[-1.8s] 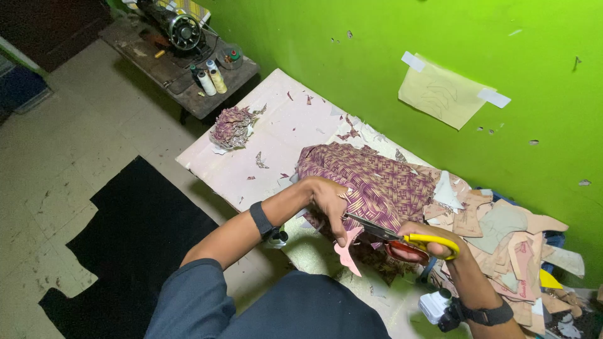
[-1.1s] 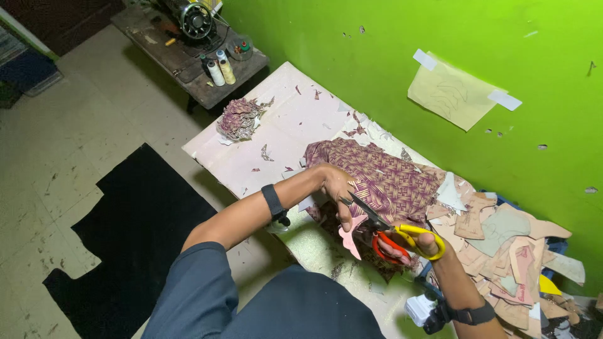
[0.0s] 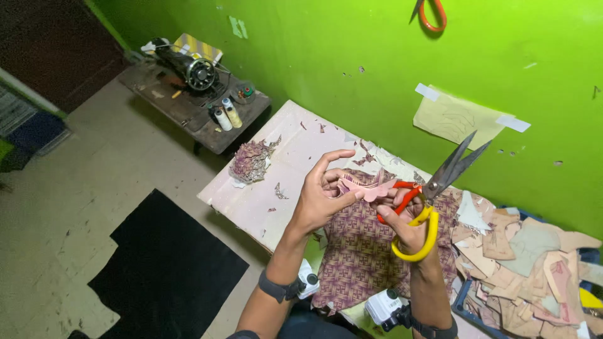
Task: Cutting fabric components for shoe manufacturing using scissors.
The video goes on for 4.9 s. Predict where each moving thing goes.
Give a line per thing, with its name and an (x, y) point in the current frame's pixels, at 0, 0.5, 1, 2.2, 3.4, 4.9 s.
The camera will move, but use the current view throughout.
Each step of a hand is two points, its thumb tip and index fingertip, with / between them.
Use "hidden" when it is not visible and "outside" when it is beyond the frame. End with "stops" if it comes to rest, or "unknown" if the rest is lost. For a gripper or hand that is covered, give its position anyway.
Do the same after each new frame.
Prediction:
scissors with yellow and red handles: (426, 196) (397, 197) (358, 189) (374, 194) (337, 218) (356, 207)
pink template with matching fabric cutout: (368, 190) (339, 191) (318, 194) (314, 166) (317, 144) (323, 157)
left hand: (361, 196)/(353, 153) (319, 188)/(326, 167) (321, 193)/(327, 187) (307, 169)/(310, 160) (319, 155)/(319, 143) (327, 172)/(327, 160)
right hand: (384, 211)/(395, 204) (358, 193)/(374, 196) (330, 190)/(342, 189) (337, 190)/(352, 183) (321, 228)/(334, 225) (333, 213)/(343, 207)

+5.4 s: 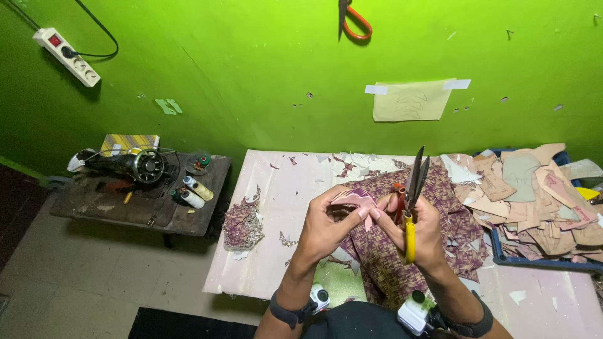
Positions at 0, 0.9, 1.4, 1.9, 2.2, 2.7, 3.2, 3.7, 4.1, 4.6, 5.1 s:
scissors with yellow and red handles: (409, 209) (381, 229) (382, 228) (386, 231) (389, 230) (388, 228) (389, 223) (418, 207) (395, 224) (379, 232) (378, 231)
pink template with matching fabric cutout: (356, 200) (349, 184) (348, 183) (349, 184) (353, 188) (355, 191) (354, 191) (371, 210) (355, 197) stops
left hand: (364, 210)/(364, 199) (355, 192)/(350, 183) (353, 190)/(350, 181) (356, 193)/(353, 185) (358, 198)/(357, 188) (362, 201)/(359, 190) (362, 202)/(359, 192) (375, 218)/(372, 211) (354, 197)/(354, 190) (355, 201)/(354, 194) (354, 202)/(354, 193)
right hand: (376, 212)/(388, 211) (380, 246)/(368, 234) (387, 246)/(376, 243) (392, 250)/(381, 245) (391, 249)/(384, 240) (389, 248)/(386, 241) (385, 244)/(382, 240) (384, 215)/(395, 211) (382, 235)/(386, 232) (376, 247)/(369, 242) (385, 249)/(369, 247)

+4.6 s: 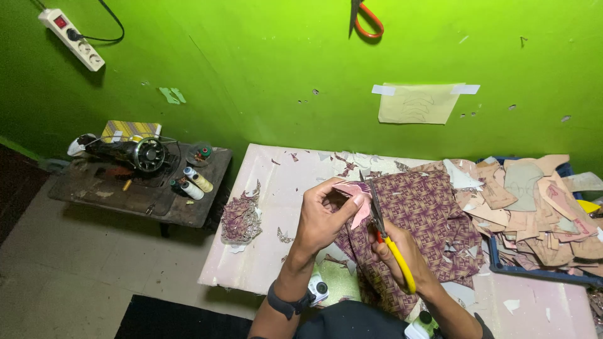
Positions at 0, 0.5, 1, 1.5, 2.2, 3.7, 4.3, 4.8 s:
scissors with yellow and red handles: (383, 233) (381, 232) (385, 234) (386, 237) (388, 240) (400, 226) (416, 215) (391, 239)
pink template with matching fabric cutout: (359, 198) (361, 197) (364, 198) (358, 199) (358, 206) (367, 216) (374, 218) (362, 208)
left hand: (361, 199)/(361, 192) (360, 201)/(361, 192) (364, 202)/(364, 195) (358, 201)/(358, 195) (360, 210)/(362, 204) (370, 221)/(369, 213) (371, 216)/(368, 212) (359, 205)/(356, 202)
right hand: (379, 247)/(371, 243) (388, 249)/(371, 248) (392, 251)/(373, 245) (394, 254)/(379, 248) (395, 259)/(388, 253) (381, 244)/(389, 235) (383, 219)/(396, 217) (383, 250)/(383, 246)

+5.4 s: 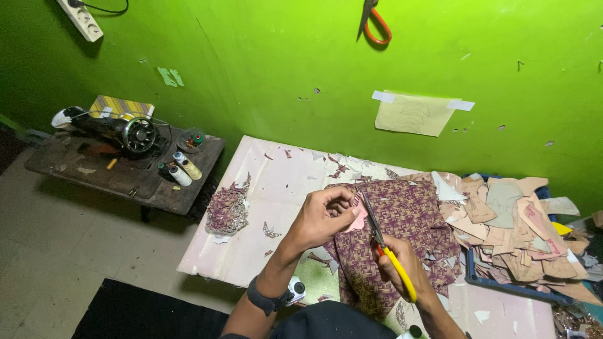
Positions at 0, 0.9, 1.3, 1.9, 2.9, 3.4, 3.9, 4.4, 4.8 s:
scissors with yellow and red handles: (382, 243) (383, 240) (411, 222) (409, 225) (407, 242) (415, 227) (415, 228) (400, 253) (387, 257)
pink template with matching fabric cutout: (358, 213) (366, 214) (369, 235) (364, 210) (355, 204) (367, 211) (367, 214) (352, 202) (353, 205)
left hand: (358, 210)/(357, 210) (367, 216)/(363, 213) (367, 237)/(367, 233) (359, 208)/(358, 194) (351, 204)/(354, 186) (365, 221)/(367, 192) (365, 224)/(373, 200) (351, 215)/(357, 186) (352, 217)/(359, 189)
right hand: (380, 258)/(380, 260) (387, 256)/(378, 261) (376, 233)/(385, 220) (379, 228)/(392, 227) (386, 251)/(386, 240) (382, 232)/(395, 231) (381, 231)/(395, 231) (386, 258)/(391, 254) (380, 266)/(386, 268)

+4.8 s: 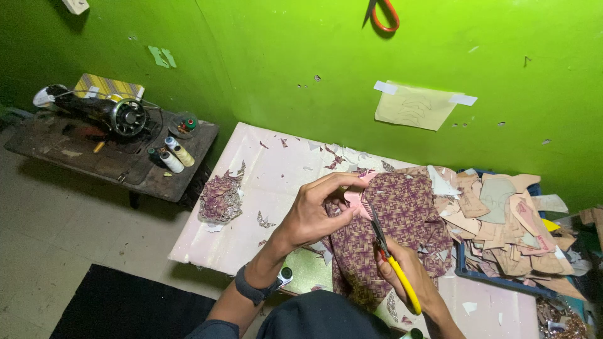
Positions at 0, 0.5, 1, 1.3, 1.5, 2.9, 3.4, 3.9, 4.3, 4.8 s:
scissors with yellow and red handles: (385, 250) (385, 250) (387, 251) (386, 251) (389, 253) (386, 248) (385, 247) (383, 245) (395, 242) (418, 215)
pink template with matching fabric cutout: (357, 198) (360, 202) (361, 202) (361, 201) (361, 202) (363, 205) (364, 210) (366, 215) (355, 208) (359, 226)
left hand: (355, 210)/(364, 182) (359, 214)/(367, 187) (360, 215)/(369, 188) (360, 216)/(370, 188) (360, 216)/(370, 188) (363, 220)/(371, 188) (359, 224)/(362, 176) (364, 234)/(365, 177) (352, 226)/(349, 174) (351, 244)/(365, 198)
right hand: (379, 260)/(383, 261) (374, 260)/(384, 260) (383, 271)/(384, 261) (386, 274)/(387, 263) (388, 273)/(385, 259) (384, 279)/(386, 261) (380, 277)/(384, 259) (378, 275)/(381, 254) (395, 268)/(383, 241) (381, 226)/(396, 221)

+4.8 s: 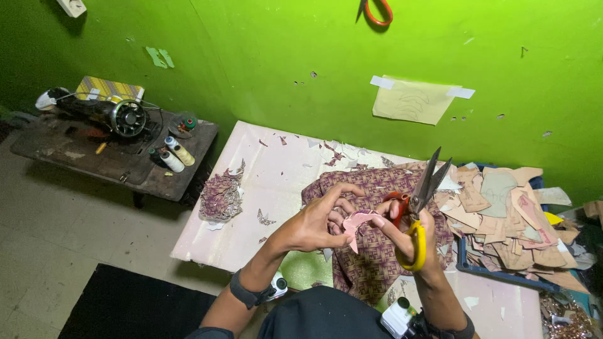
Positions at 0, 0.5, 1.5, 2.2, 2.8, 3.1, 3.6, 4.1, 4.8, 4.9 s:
scissors with yellow and red handles: (415, 211) (411, 227) (415, 218) (397, 247) (379, 268) (379, 269) (378, 266) (378, 267) (374, 265) (372, 264)
pink template with matching fabric cutout: (356, 223) (353, 229) (354, 226) (331, 223) (319, 228) (321, 231) (320, 233) stops
left hand: (348, 241)/(361, 195) (346, 246)/(359, 218) (354, 237)/(361, 216) (334, 213)/(338, 211) (328, 224)/(331, 220) (331, 227)/(335, 226) (330, 232)/(336, 229) (334, 237)/(340, 233) (339, 237)/(343, 233) (341, 238)/(343, 233)
right hand: (379, 222)/(393, 217) (375, 232)/(391, 222) (378, 222)/(392, 220) (389, 259)/(389, 253) (380, 278)/(388, 283) (374, 278)/(386, 279) stops

